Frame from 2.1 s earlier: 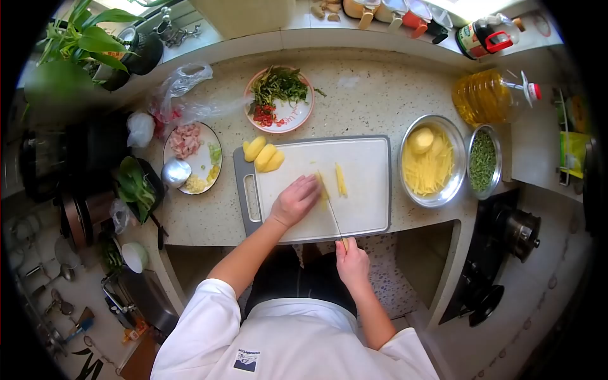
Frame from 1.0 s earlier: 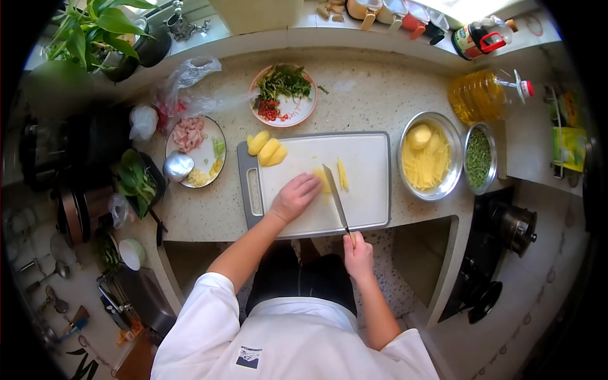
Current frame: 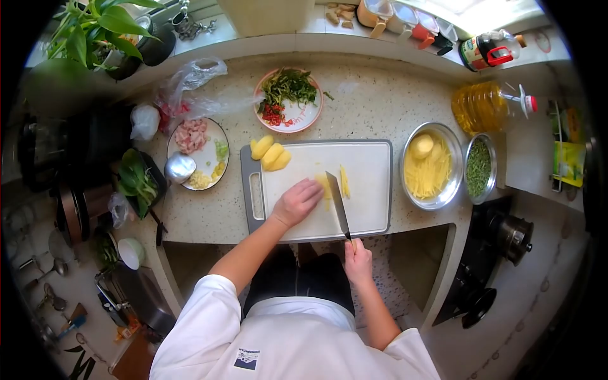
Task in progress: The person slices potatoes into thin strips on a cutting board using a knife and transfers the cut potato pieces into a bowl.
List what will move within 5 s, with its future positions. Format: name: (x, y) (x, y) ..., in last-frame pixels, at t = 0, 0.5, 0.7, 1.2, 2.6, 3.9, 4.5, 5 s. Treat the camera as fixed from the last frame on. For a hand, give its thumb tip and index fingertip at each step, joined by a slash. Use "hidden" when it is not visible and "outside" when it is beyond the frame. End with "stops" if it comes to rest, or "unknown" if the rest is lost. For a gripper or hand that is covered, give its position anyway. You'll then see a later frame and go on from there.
bunch of thin potato strips: (324, 186) (324, 187) (327, 186) (323, 187) (322, 188) (336, 183) stops

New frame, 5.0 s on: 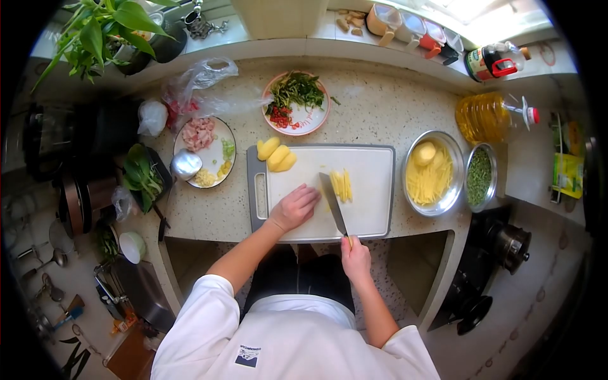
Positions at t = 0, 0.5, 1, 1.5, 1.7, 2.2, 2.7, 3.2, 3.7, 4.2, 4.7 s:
cleaver with wooden handle: (334, 206) (333, 211) (333, 209) (334, 210) (333, 213) (331, 212) (334, 204) (348, 209) (372, 220) (405, 216) (436, 222)
bunch of thin potato strips: (341, 186) (341, 186) (341, 186) (341, 186) (341, 186) (341, 186) (341, 186) (353, 193) (342, 185) stops
right hand: (342, 239)/(348, 243) (343, 243)/(348, 250) (341, 242)/(347, 246) (342, 245)/(348, 250) (341, 246)/(347, 251) (340, 246)/(346, 251) (341, 236)/(345, 242) (351, 249)/(363, 251) (368, 262)/(383, 262) (396, 259)/(410, 258) (425, 251)/(435, 250)

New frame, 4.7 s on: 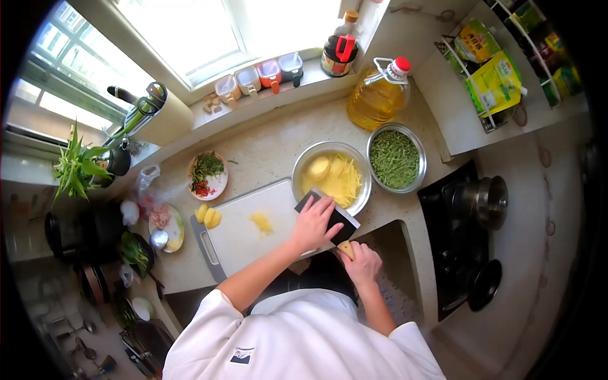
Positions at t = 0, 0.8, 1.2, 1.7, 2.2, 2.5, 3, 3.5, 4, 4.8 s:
cleaver with wooden handle: (340, 223) (289, 223) (283, 221) (281, 222) (278, 224) (277, 224) (276, 223) (279, 222) (344, 201) (359, 192)
bunch of thin potato strips: (261, 222) (261, 222) (261, 222) (261, 222) (261, 218) (261, 222) (261, 219) (265, 213) (334, 186) hidden
left hand: (339, 225)/(333, 202) (245, 234)/(241, 230) (249, 226)/(243, 218) (257, 224)/(250, 217) (257, 223)/(252, 217) (249, 227)/(243, 222) (260, 223)/(254, 219) (264, 218)/(261, 215) (331, 196)/(329, 185) (310, 202)/(308, 185)
right hand: (340, 252)/(351, 248) (306, 246)/(309, 258) (297, 243)/(299, 254) (296, 241)/(297, 254) (291, 243)/(292, 255) (290, 243)/(291, 255) (289, 242)/(291, 255) (291, 243)/(292, 255) (348, 230)/(346, 243) (365, 224)/(361, 237)

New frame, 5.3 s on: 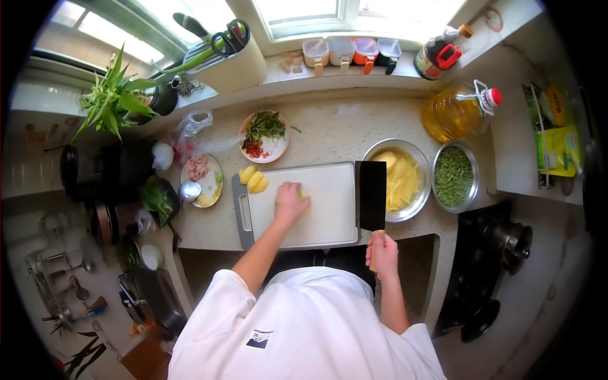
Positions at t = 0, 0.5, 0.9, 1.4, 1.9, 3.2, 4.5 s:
cleaver with wooden handle: (372, 198) (337, 206) (340, 210) (322, 219) (319, 218) (414, 194) (346, 194)
stack of potato slices: (257, 181) (257, 181) (257, 181) (257, 181) (257, 181) (257, 181) (269, 190)
left hand: (305, 197)/(299, 186) (288, 213)/(285, 203) (292, 218)/(289, 207) (300, 214)/(299, 208) (304, 214)/(303, 211) (401, 219)/(407, 195) (272, 199)/(271, 185)
right hand: (376, 232)/(370, 243) (347, 237)/(346, 247) (346, 234)/(342, 246) (330, 240)/(326, 252) (327, 240)/(322, 253) (411, 225)/(402, 237) (352, 228)/(348, 241)

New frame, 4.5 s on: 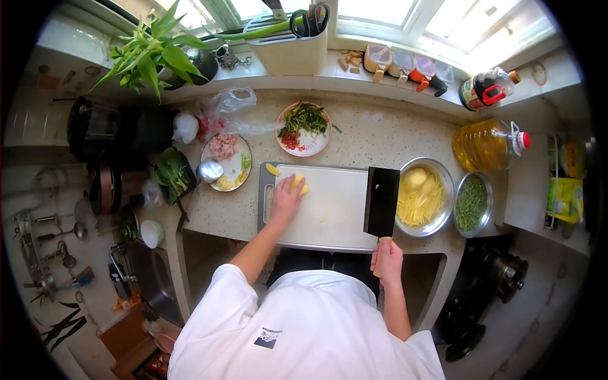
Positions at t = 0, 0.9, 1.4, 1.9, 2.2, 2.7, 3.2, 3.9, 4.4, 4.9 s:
cleaver with wooden handle: (382, 203) (386, 213) (378, 220) (365, 226) (357, 230) (342, 226) (333, 224) (329, 225) (335, 223) (330, 228)
stack of potato slices: (297, 184) (332, 206) (333, 202) (328, 205) stops
left hand: (300, 195)/(303, 180) (333, 222)/(343, 206) (339, 216)/(344, 198) (328, 218)/(337, 201) (323, 213)/(332, 203) (323, 212)/(330, 204) stops
right hand: (383, 238)/(376, 249) (386, 245)/(378, 257) (377, 252)/(370, 263) (366, 258)/(363, 266) (358, 260)/(357, 269) (332, 255)/(338, 257) (324, 255)/(330, 257) (321, 255)/(325, 260) (323, 252)/(325, 254) (323, 260)/(327, 263)

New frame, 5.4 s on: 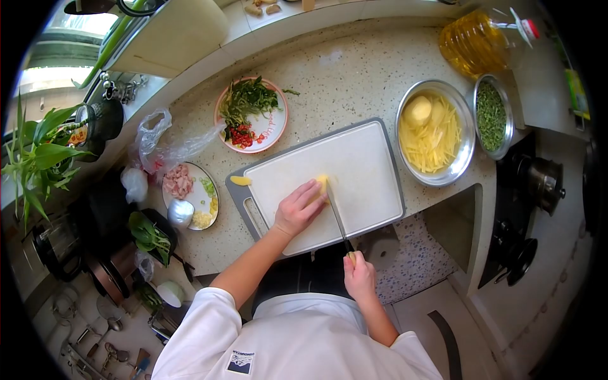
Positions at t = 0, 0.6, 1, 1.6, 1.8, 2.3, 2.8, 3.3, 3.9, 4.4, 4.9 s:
cleaver with wooden handle: (337, 215) (342, 207) (349, 208) (356, 207) (359, 208) (358, 208) (359, 212) (355, 208) (354, 201) (358, 208) (358, 209)
stack of potato slices: (323, 187) (324, 188) (325, 188) (330, 186) (334, 186) (339, 188) (345, 189) (341, 187) (342, 190) (340, 184) (341, 185)
right hand: (343, 257)/(350, 258) (348, 250)/(349, 253) (353, 253)/(354, 254) (359, 253)/(360, 255) (360, 253)/(360, 255) (360, 255)/(360, 255) (366, 254)/(369, 253) (369, 251)/(376, 250) (368, 239)/(375, 240) (371, 247)/(377, 248) (374, 251)/(380, 251)

